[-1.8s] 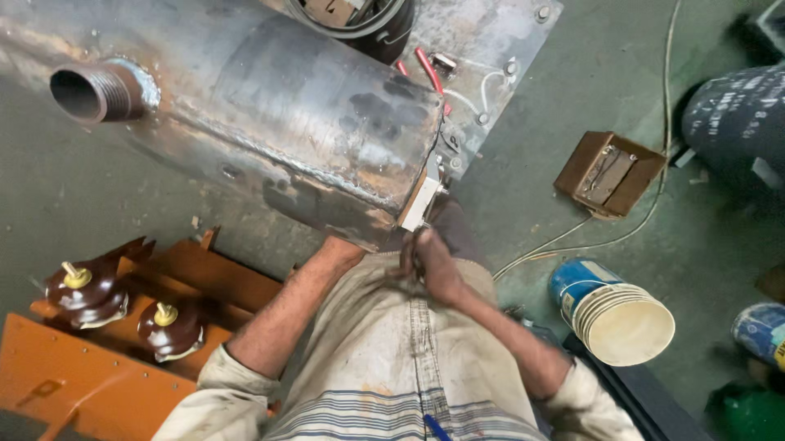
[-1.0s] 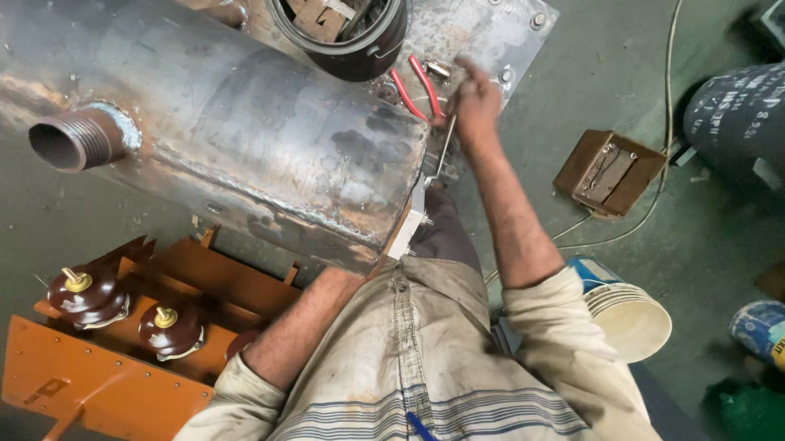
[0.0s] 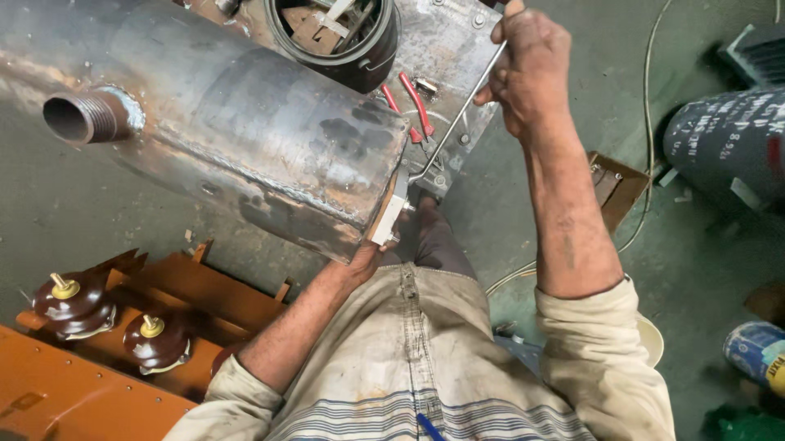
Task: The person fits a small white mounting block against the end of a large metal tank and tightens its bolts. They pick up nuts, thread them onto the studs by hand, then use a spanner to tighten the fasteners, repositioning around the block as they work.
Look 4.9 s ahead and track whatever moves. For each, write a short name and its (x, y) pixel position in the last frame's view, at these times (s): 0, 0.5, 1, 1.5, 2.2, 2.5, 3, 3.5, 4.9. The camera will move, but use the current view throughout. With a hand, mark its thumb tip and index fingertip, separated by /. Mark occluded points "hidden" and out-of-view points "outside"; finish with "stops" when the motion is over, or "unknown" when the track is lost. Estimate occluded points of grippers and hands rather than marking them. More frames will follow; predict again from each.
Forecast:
steel ring spanner: (464, 108) (460, 145) (487, 178) (485, 181) (427, 273) (446, 240) (429, 265) (418, 282) (441, 273)
left hand: (383, 216)/(391, 209) (382, 242)/(393, 225) (396, 268)/(408, 251) (396, 253)/(410, 223) (415, 241)/(425, 221) (415, 240)/(430, 220) (387, 240)/(398, 216) (415, 214)/(425, 204) (412, 215)/(424, 203)
right hand: (514, 6)/(498, 35) (521, 61)/(500, 89) (559, 105)/(526, 140) (566, 161)/(529, 153) (427, 368)/(440, 318) (458, 282)/(471, 247) (418, 136)/(412, 131) (396, 338)/(423, 299) (433, 327)/(458, 287)

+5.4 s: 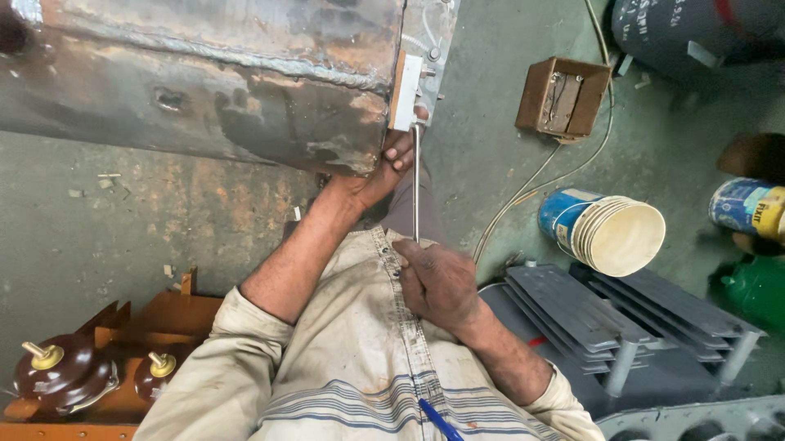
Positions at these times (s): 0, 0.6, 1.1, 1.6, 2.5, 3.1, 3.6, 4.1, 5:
steel ring spanner: (417, 186) (411, 186) (416, 196) (416, 48) (416, 45) (454, 44) (407, 190) (416, 35) (413, 29)
left hand: (379, 112)/(415, 102) (379, 111)/(414, 97) (378, 111)/(410, 106) (357, 149)/(366, 143) (362, 148)/(371, 137) (361, 135)/(370, 133) (366, 129)/(377, 114) (356, 140)/(360, 132) (345, 137)/(353, 134)
right hand: (409, 262)/(399, 242) (398, 254)/(389, 237) (414, 258)/(404, 245) outside outside outside (410, 236)/(411, 210) outside outside

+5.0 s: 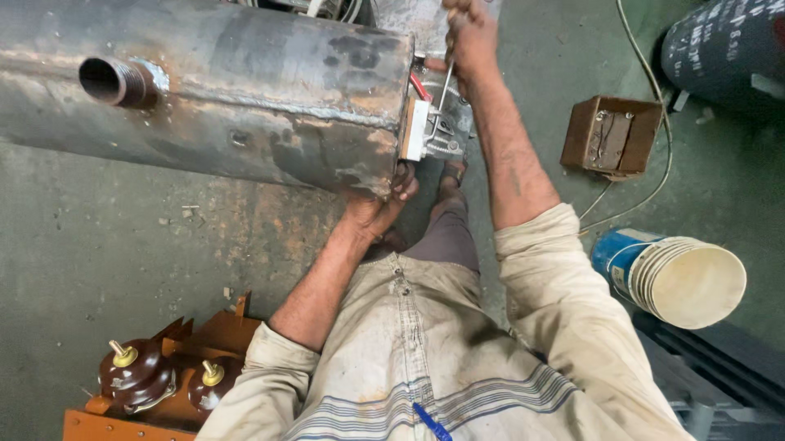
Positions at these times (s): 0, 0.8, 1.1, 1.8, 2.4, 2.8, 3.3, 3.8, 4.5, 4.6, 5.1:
steel ring spanner: (446, 81) (426, 156) (419, 181) (419, 150) (420, 123) (416, 180) (446, 213) (454, 77) (426, 199) (426, 204) (437, 213)
left hand: (381, 172)/(389, 170) (382, 172)/(385, 166) (375, 166)/(384, 157) (372, 164)/(379, 171) (357, 160)/(373, 169) (367, 147)/(385, 153) (396, 145)/(410, 142) (387, 167)/(386, 173) (399, 151)/(408, 145) stops

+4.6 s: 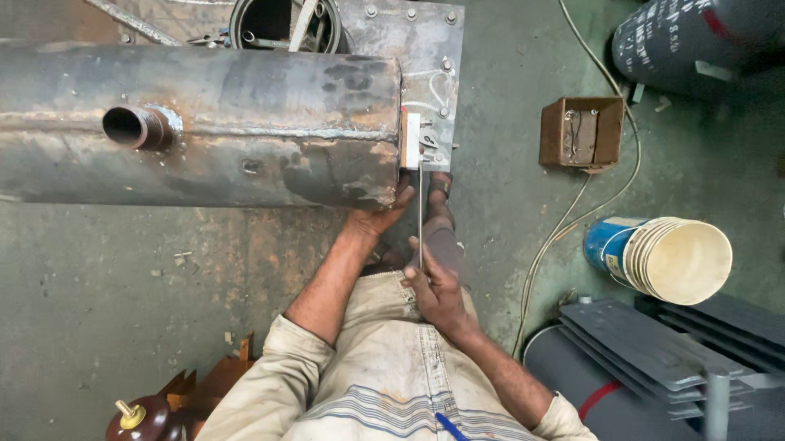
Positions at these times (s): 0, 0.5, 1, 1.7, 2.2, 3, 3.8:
steel ring spanner: (421, 216) (435, 219) (461, 80) (420, 202) (446, 217) (455, 99) (442, 139)
left hand: (388, 168)/(396, 161) (383, 167)/(391, 161) (387, 177)/(402, 167) (380, 170)/(397, 164) (391, 174)/(406, 168) (370, 169)/(384, 168) (397, 185)/(415, 165)
right hand: (412, 268)/(415, 239) (446, 272)/(455, 253) outside (418, 221)/(407, 214) (476, 255)/(492, 233) outside (572, 158)/(504, 164)

